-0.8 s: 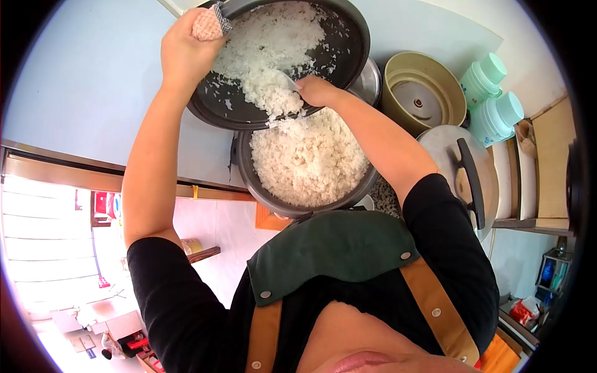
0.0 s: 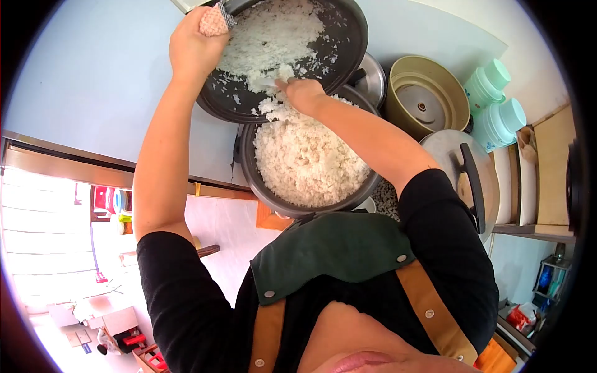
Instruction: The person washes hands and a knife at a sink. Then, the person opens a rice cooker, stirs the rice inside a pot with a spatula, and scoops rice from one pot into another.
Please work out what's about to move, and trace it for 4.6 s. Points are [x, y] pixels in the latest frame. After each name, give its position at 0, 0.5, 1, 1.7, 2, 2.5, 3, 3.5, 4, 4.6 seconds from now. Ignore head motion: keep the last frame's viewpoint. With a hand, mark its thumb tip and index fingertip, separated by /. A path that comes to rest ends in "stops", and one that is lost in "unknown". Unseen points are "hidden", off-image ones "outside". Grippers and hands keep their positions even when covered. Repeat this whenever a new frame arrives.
large dark inner rice pot: [280, 51] [277, 53] [274, 51] [288, 50] [290, 48] [279, 66] [249, 76] [235, 82] [247, 91] [245, 99]
white plastic rice paddle: [271, 83] [268, 75] [271, 82] [292, 102] [314, 66] [333, 103] [322, 125] [339, 173] [361, 126] [349, 122]
pink and gray cloth: [216, 21] [215, 18] [210, 15] [229, 23] [231, 22] [196, 44] [167, 67] [154, 78] [161, 77] [171, 84]
left hand: [229, 27]/[214, 14] [227, 27]/[216, 14] [226, 22]/[213, 9] [236, 13]/[232, 14] [238, 20]/[231, 8] [227, 16]/[219, 8] [171, 29]/[170, 21] [163, 39]/[155, 33] [173, 51]/[170, 46] [184, 61]/[177, 55]
right hand: [295, 95]/[279, 79] [297, 94]/[278, 74] [295, 93]/[277, 81] [318, 98]/[302, 96] [334, 80]/[320, 69] [357, 105]/[341, 99] [347, 131]/[331, 123] [365, 172]/[344, 170] [371, 130]/[364, 136] [364, 128]/[355, 127]

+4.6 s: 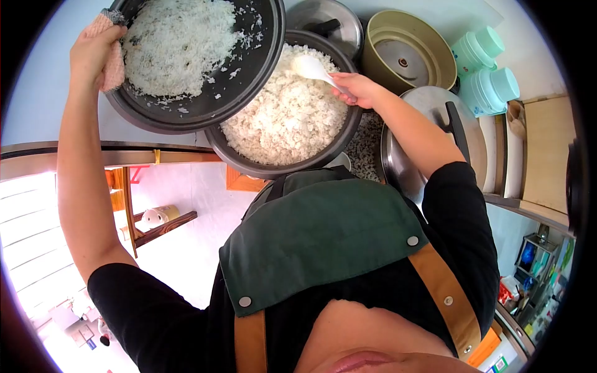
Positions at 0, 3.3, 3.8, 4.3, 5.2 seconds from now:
large dark inner rice pot: [191, 54] hidden hidden [154, 48] [167, 69]
white plastic rice paddle: [317, 72] hidden hidden [237, 71] [322, 73]
pink and gray cloth: [111, 54] hidden hidden hidden [35, 96]

